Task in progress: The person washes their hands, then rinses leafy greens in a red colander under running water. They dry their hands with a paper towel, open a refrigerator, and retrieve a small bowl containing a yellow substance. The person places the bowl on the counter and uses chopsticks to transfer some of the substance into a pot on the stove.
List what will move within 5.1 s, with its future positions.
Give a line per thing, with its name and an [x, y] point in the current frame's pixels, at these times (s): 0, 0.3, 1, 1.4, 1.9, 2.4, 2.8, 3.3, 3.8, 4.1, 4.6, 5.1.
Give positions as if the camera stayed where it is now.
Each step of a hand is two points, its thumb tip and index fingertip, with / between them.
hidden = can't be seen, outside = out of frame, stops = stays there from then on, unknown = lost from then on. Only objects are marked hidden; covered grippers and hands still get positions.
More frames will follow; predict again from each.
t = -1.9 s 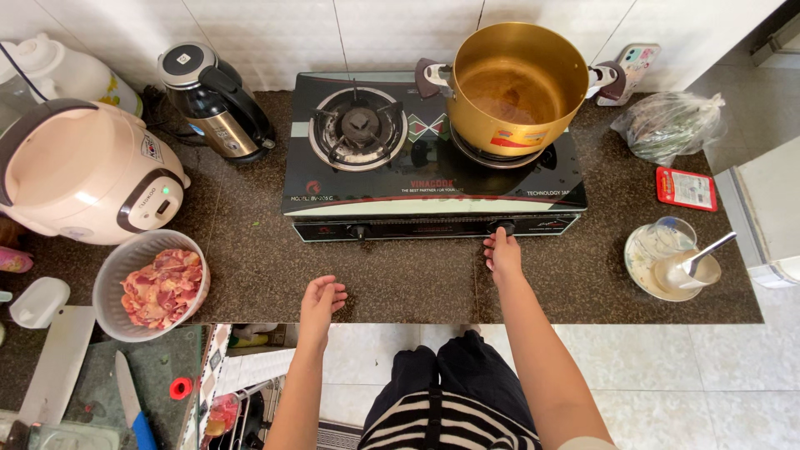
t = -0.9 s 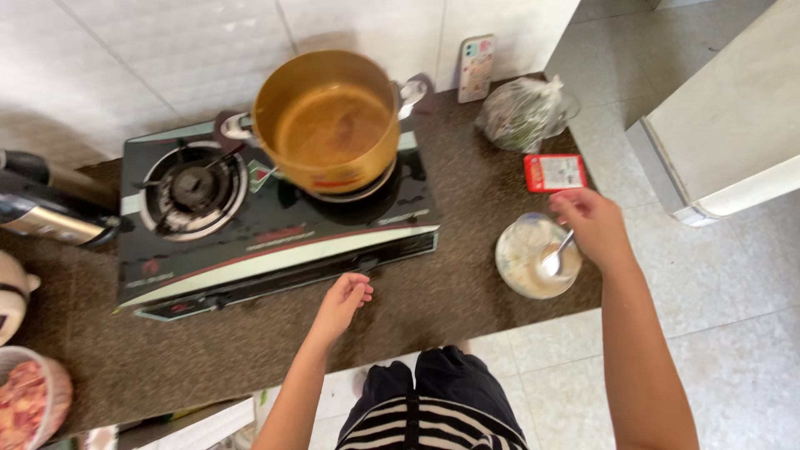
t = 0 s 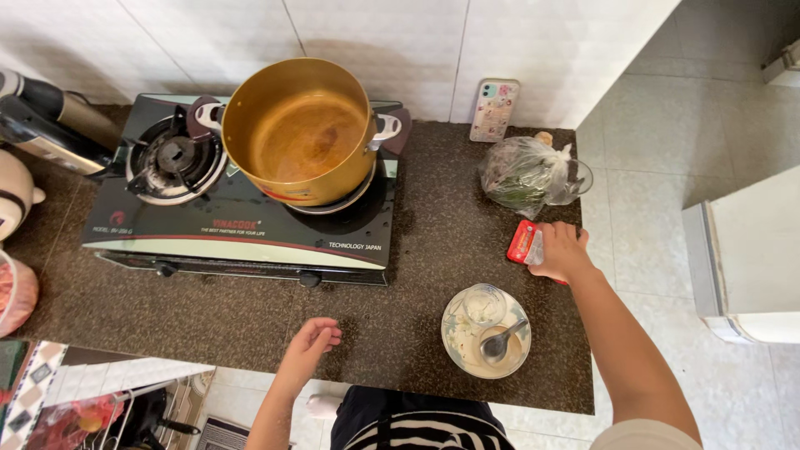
red seasoning packet: [535, 249] [529, 246] [292, 299] [200, 313] [154, 329] [117, 339] [156, 305] [161, 294] stops
left hand: [328, 331]/[334, 325] [336, 331]/[343, 325] [265, 336]/[268, 323] [179, 345]/[176, 334] [132, 367]/[123, 357] [76, 393]/[75, 382] [55, 406]/[56, 397] outside outside outside outside outside
right hand: [534, 272]/[540, 226] [518, 258]/[525, 220] [303, 280]/[285, 286] [201, 342]/[203, 334] [151, 353]/[155, 351] [107, 363]/[113, 362] [131, 327]/[148, 301] [27, 381]/[34, 377] outside outside outside outside

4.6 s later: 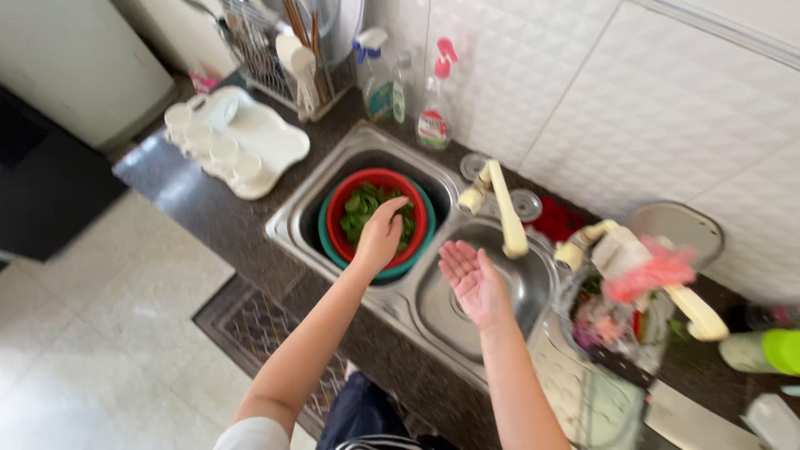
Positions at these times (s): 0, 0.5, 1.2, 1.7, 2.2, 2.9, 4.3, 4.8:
left hand: [398, 219]/[403, 201] [430, 67]/[444, 35] [420, 75]/[440, 40] [441, 200]/[450, 192] [497, 273]/[523, 294] [527, 305]/[540, 303] [515, 300]/[508, 294] [516, 265]/[522, 269]
right hand: [483, 252]/[460, 247] [482, 85]/[463, 71] [479, 98]/[466, 80] [450, 226]/[442, 214] [508, 281]/[514, 277] [536, 287]/[510, 269] [493, 283]/[512, 267] [482, 290]/[506, 278]

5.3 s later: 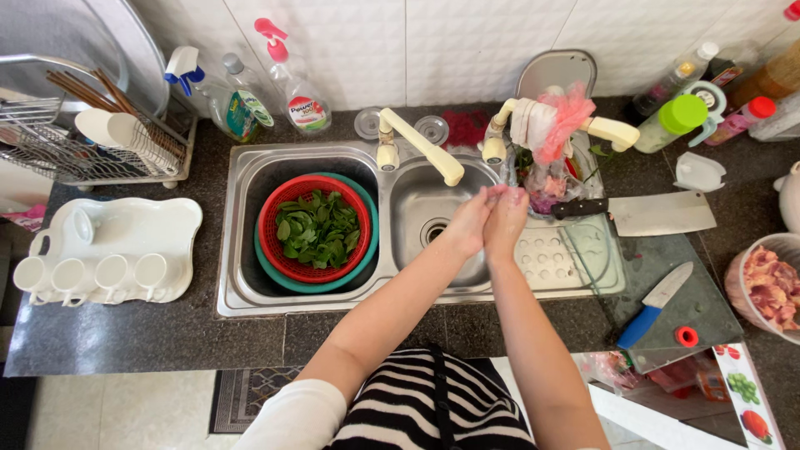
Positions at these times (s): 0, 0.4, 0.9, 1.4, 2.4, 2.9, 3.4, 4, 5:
left hand: [483, 189]/[503, 192] [486, 188]/[491, 187] [505, 196]/[488, 190] [499, 181]/[522, 190] [508, 218]/[499, 206] [489, 207]/[488, 207] [465, 178]/[499, 162] [520, 206]/[523, 192] [513, 206]/[518, 207]
right hand: [508, 193]/[504, 195] [487, 199]/[499, 191] [463, 218]/[484, 183] [464, 222]/[490, 189] [474, 199]/[480, 188] [478, 233]/[477, 209] [476, 224]/[494, 204] [572, 173]/[549, 193] [541, 194]/[508, 172]

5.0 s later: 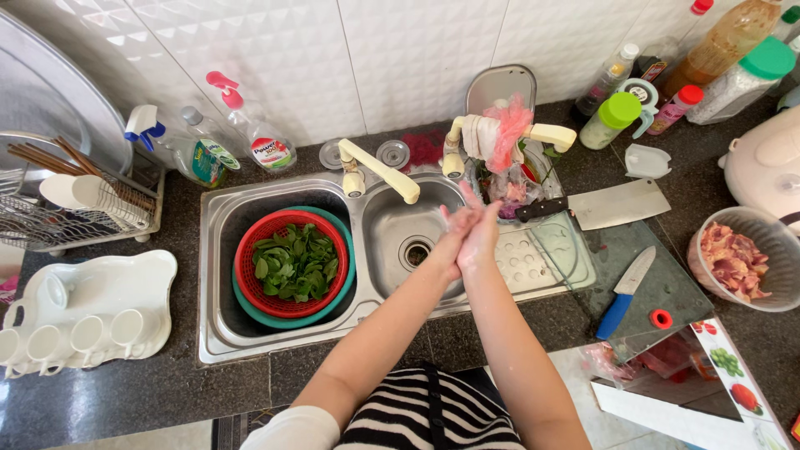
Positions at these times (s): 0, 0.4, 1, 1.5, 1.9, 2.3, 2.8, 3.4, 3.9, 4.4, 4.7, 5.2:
left hand: [473, 214]/[478, 214] [467, 216]/[461, 212] [479, 215]/[481, 206] [472, 237]/[480, 219] [477, 242]/[460, 204] [440, 189]/[450, 196] [419, 188]/[476, 172] [461, 218]/[483, 218] [473, 245]/[442, 217] [430, 217]/[437, 227] [393, 208]/[393, 207] [361, 186]/[343, 192]
right hand: [495, 198]/[462, 182] [505, 205]/[475, 184] [480, 199]/[474, 196] [496, 203]/[482, 217] [497, 210]/[478, 185] [486, 231]/[448, 215] [441, 235]/[442, 208] [483, 203]/[485, 197] [441, 216]/[442, 209] [426, 247]/[426, 234] [446, 238]/[440, 240] [446, 244]/[440, 246]

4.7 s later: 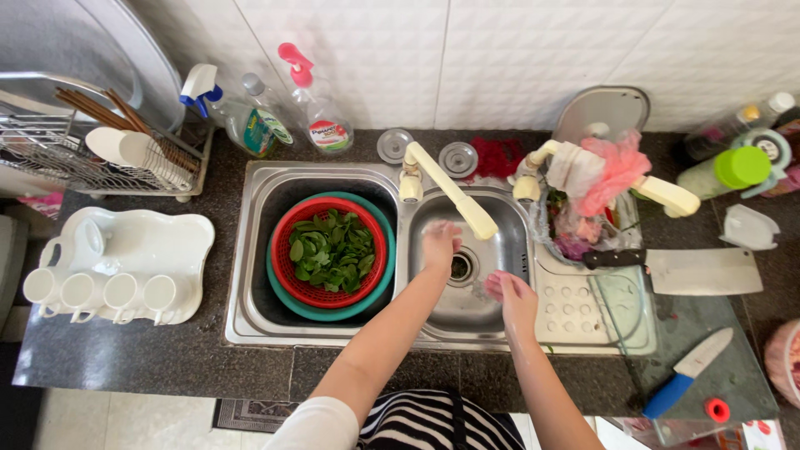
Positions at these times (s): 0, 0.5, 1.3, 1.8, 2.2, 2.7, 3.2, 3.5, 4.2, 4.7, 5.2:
left hand: [451, 225]/[450, 222] [421, 195]/[400, 195] [403, 194]/[419, 195] [484, 231]/[490, 231] [472, 230]/[480, 231] [479, 231]/[485, 236] [491, 209]/[499, 215] [481, 205]/[485, 213] [485, 227]/[499, 239] [444, 241]/[457, 240] [475, 232]/[476, 228]
right hand: [504, 276]/[496, 273] [501, 278]/[492, 276] [495, 280]/[487, 279] [508, 274]/[506, 268] [474, 232]/[472, 227] [472, 242]/[471, 238] [488, 257]/[468, 264] [474, 260]/[460, 264] [483, 242]/[477, 239] [452, 217]/[452, 226] [472, 252]/[472, 241]

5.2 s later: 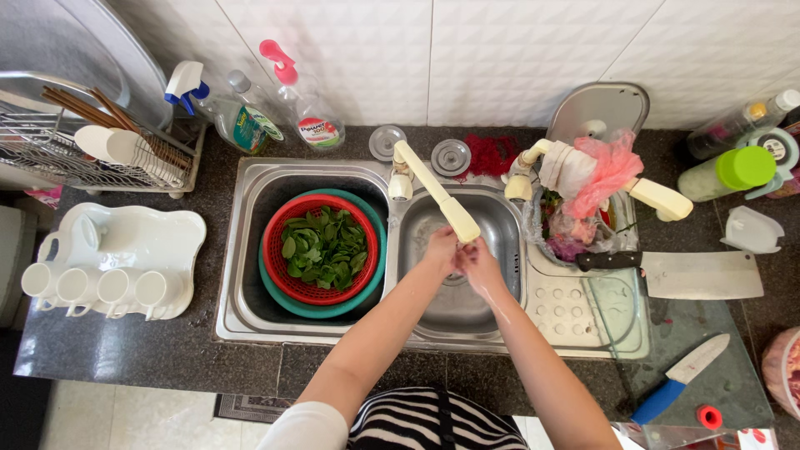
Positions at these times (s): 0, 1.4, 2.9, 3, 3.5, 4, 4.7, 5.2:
left hand: [465, 231]/[466, 228] [441, 233]/[457, 239] [436, 240]/[452, 247] [421, 253]/[424, 249] [396, 269]/[401, 266] [433, 258]/[453, 263] [485, 229]/[482, 227] [479, 204]/[485, 200]
right hand: [461, 253]/[462, 241] [450, 240]/[443, 249] [449, 209]/[444, 223] [456, 224]/[448, 233] [421, 218]/[405, 218] [452, 224]/[445, 216] [452, 243]/[467, 229] [479, 236]/[462, 228]

